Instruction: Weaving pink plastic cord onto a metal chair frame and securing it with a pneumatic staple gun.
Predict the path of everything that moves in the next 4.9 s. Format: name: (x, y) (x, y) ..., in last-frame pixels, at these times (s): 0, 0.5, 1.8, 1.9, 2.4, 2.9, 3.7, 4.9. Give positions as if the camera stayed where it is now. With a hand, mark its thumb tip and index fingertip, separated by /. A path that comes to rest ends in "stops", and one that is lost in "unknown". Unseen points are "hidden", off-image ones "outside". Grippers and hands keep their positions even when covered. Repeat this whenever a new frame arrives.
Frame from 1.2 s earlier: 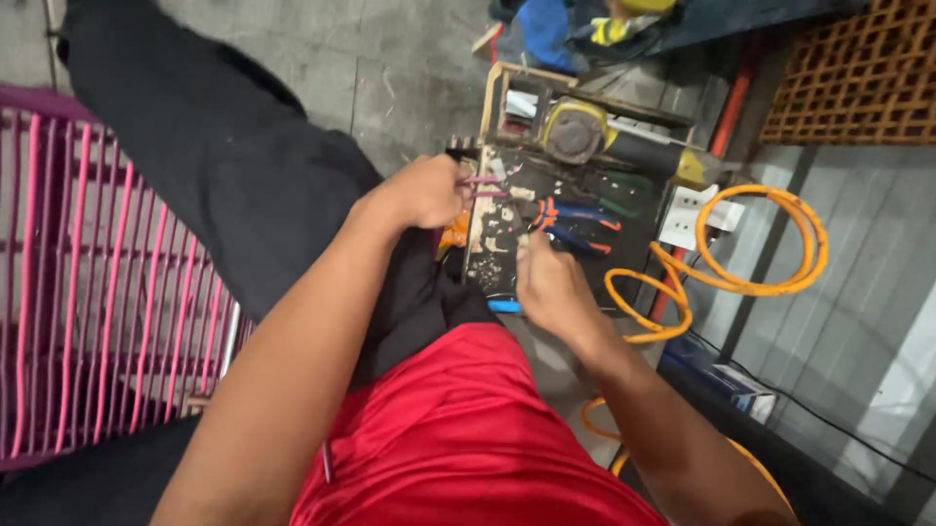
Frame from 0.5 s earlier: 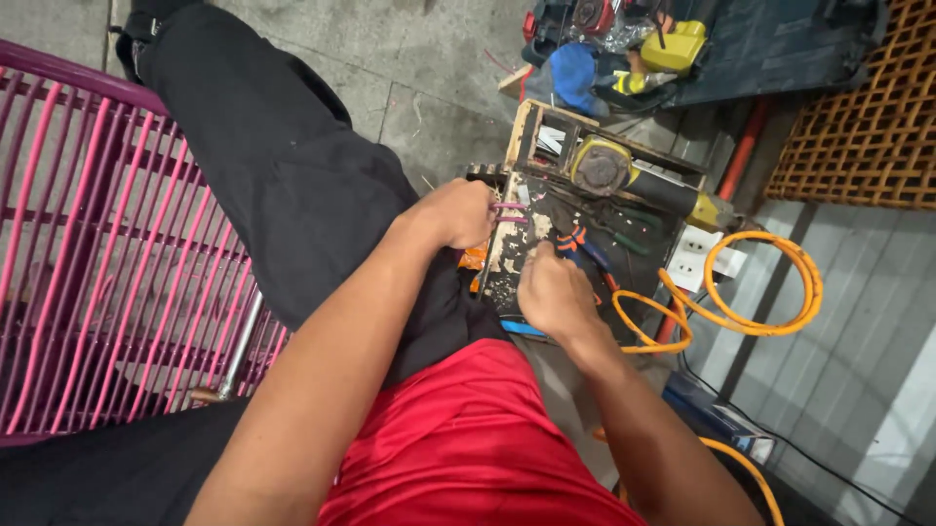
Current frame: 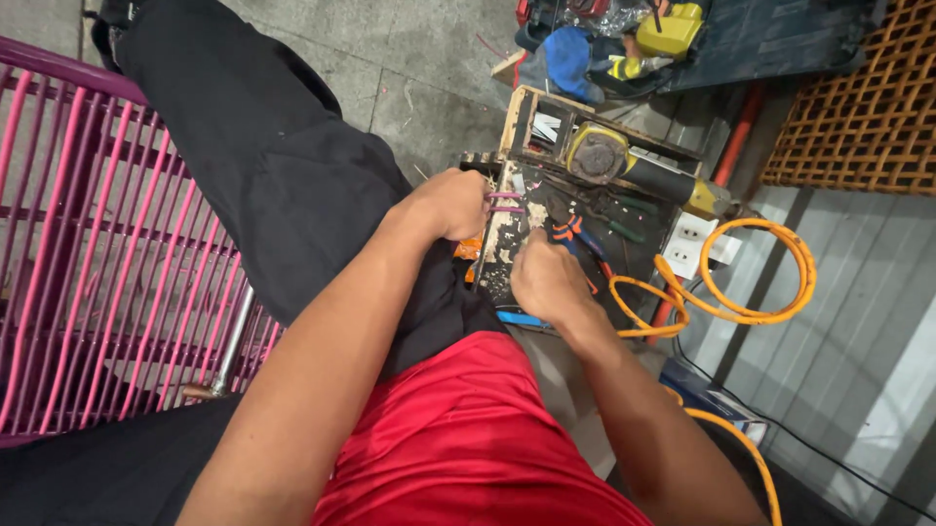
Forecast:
purple plastic cord: (502, 202) (510, 201) (58, 224) outside outside outside outside outside
left hand: (482, 210)/(477, 206) (482, 212)/(481, 206) (67, 289)/(84, 251) outside outside outside unknown
right hand: (522, 250)/(537, 246) (522, 246)/(536, 253) (90, 197)/(78, 155) outside outside unknown

